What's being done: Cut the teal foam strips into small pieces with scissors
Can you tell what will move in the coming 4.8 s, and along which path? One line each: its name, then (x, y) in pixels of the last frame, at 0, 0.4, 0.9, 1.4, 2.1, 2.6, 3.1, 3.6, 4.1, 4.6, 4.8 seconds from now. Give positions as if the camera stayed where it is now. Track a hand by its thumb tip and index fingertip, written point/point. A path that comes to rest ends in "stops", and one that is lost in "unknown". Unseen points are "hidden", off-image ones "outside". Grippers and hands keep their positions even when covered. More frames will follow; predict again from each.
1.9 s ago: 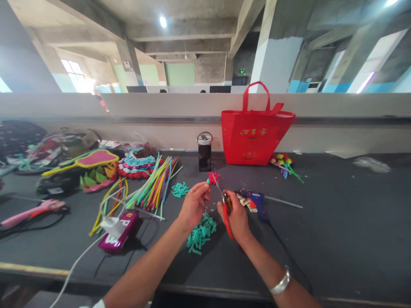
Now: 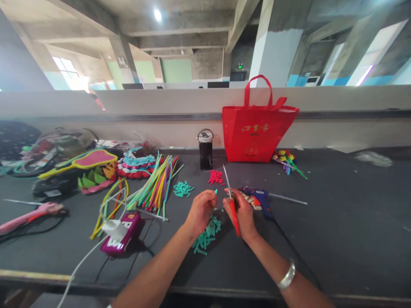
red and yellow handled scissors: (231, 200) (233, 203) (235, 200) (228, 203) (223, 205) (224, 205) (223, 206) (224, 206) (223, 206) (234, 202) (234, 202)
small teal strip: (216, 192) (221, 200) (223, 200) (214, 189) (212, 189) (214, 190) (211, 188) (212, 188) (212, 188) (219, 198) (221, 202)
left hand: (215, 196)/(213, 200) (219, 208)/(220, 209) (224, 206)/(225, 205) (216, 194)/(215, 193) (215, 194)/(213, 193) (214, 193)/(213, 192) (213, 192)/(212, 191) (212, 192)/(212, 191) (213, 192)/(212, 191) (218, 202)/(219, 202) (221, 206)/(221, 207)
right hand: (226, 200)/(226, 191) (225, 203)/(226, 191) (227, 200)/(227, 190) (223, 203)/(224, 192) (225, 210)/(221, 196) (224, 207)/(220, 197) (223, 208)/(220, 197) (225, 208)/(221, 198) (224, 209)/(219, 199) (225, 202)/(227, 189) (225, 203)/(226, 190)

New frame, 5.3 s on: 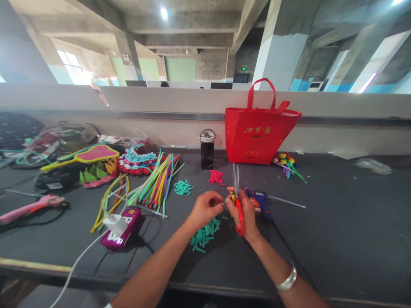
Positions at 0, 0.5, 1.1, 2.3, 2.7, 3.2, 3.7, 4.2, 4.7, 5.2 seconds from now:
red and yellow handled scissors: (237, 200) (232, 201) (223, 204) (223, 205) (223, 205) (223, 208) (230, 201) (234, 198) (237, 202) (225, 205)
small teal strip: (224, 202) (216, 190) (212, 188) (211, 187) (212, 188) (213, 192) (214, 189) (224, 200) (224, 202) (212, 187)
left hand: (223, 205)/(223, 205) (218, 196)/(217, 196) (215, 192)/(214, 191) (215, 192)/(213, 192) (216, 193)/(214, 193) (217, 195)/(215, 196) (215, 194)/(214, 192) (226, 201)/(224, 201) (224, 204)/(224, 206) (213, 190)/(212, 191)
right hand: (229, 200)/(229, 190) (227, 201)/(227, 192) (225, 208)/(222, 196) (225, 208)/(221, 197) (225, 210)/(221, 198) (225, 209)/(221, 197) (227, 203)/(228, 193) (228, 201)/(231, 188) (229, 202)/(229, 191) (225, 206)/(224, 192)

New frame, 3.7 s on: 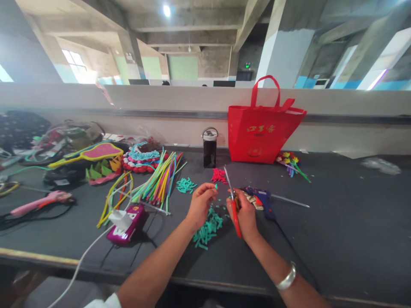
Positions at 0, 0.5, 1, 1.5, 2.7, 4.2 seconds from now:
red and yellow handled scissors: (232, 199) (237, 196) (240, 200) (227, 202) (223, 203) (235, 198)
small teal strip: (216, 187) (227, 198) (227, 200) (215, 184) (214, 188) (226, 199)
left hand: (218, 191)/(216, 189) (229, 199)/(226, 199) (227, 202)/(227, 204) (215, 188)/(215, 189) (215, 189)/(215, 189) (226, 202)/(226, 206)

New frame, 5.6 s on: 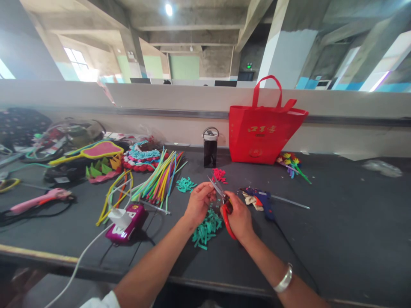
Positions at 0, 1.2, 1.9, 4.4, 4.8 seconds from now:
red and yellow handled scissors: (224, 203) (229, 203) (248, 221) (236, 211) (236, 211)
small teal strip: (212, 184) (204, 181) hidden hidden hidden
left hand: (213, 186)/(214, 188) (205, 183)/(204, 185) (186, 185)/(185, 186) (200, 151)/(203, 150) (203, 160)/(207, 160)
right hand: (226, 206)/(224, 193) (231, 207)/(231, 197) (252, 226)/(245, 212) (211, 163)/(218, 154) (212, 174)/(209, 163)

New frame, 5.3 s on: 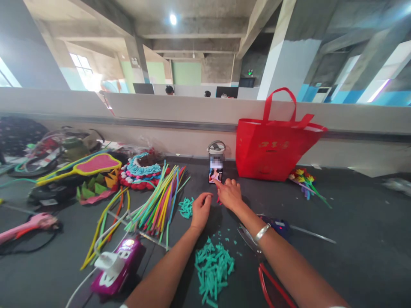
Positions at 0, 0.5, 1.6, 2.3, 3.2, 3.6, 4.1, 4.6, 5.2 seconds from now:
right hand: (220, 190)/(215, 180) (212, 188)/(213, 183) (216, 191)/(216, 180) (215, 187)/(216, 175) (214, 186)/(216, 175) (212, 187)/(215, 175) (214, 186)/(217, 175) (213, 187)/(215, 177) (211, 191)/(214, 183)

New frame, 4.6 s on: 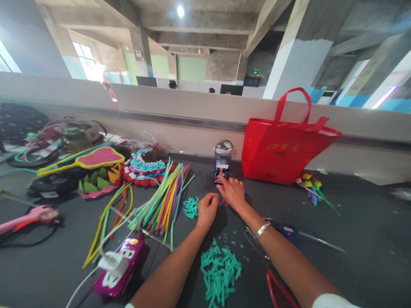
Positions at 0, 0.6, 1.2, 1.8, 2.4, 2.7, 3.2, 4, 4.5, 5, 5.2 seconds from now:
red and yellow handled scissors: (267, 264) (267, 264) (267, 264) (267, 264) (267, 264) (267, 264) (273, 266) (276, 267) (268, 233) (261, 238) (258, 238)
left hand: (217, 197)/(221, 198) (217, 197)/(222, 198) (222, 201)/(226, 201) (239, 214)/(246, 212) (250, 248)/(252, 223) (242, 235)/(247, 222) (230, 216)/(232, 217) (228, 217)/(231, 218) (223, 212)/(227, 213) (230, 228)/(233, 229) (234, 249)/(240, 251)
right hand: (219, 186)/(221, 176) (217, 190)/(220, 182) (224, 225)/(224, 203) (242, 230)/(241, 213) (245, 240)/(236, 220) (239, 236)/(232, 219) (279, 274)/(274, 250) (288, 286)/(281, 259) (263, 247)/(258, 219) (251, 242)/(251, 225) (248, 241)/(250, 225)

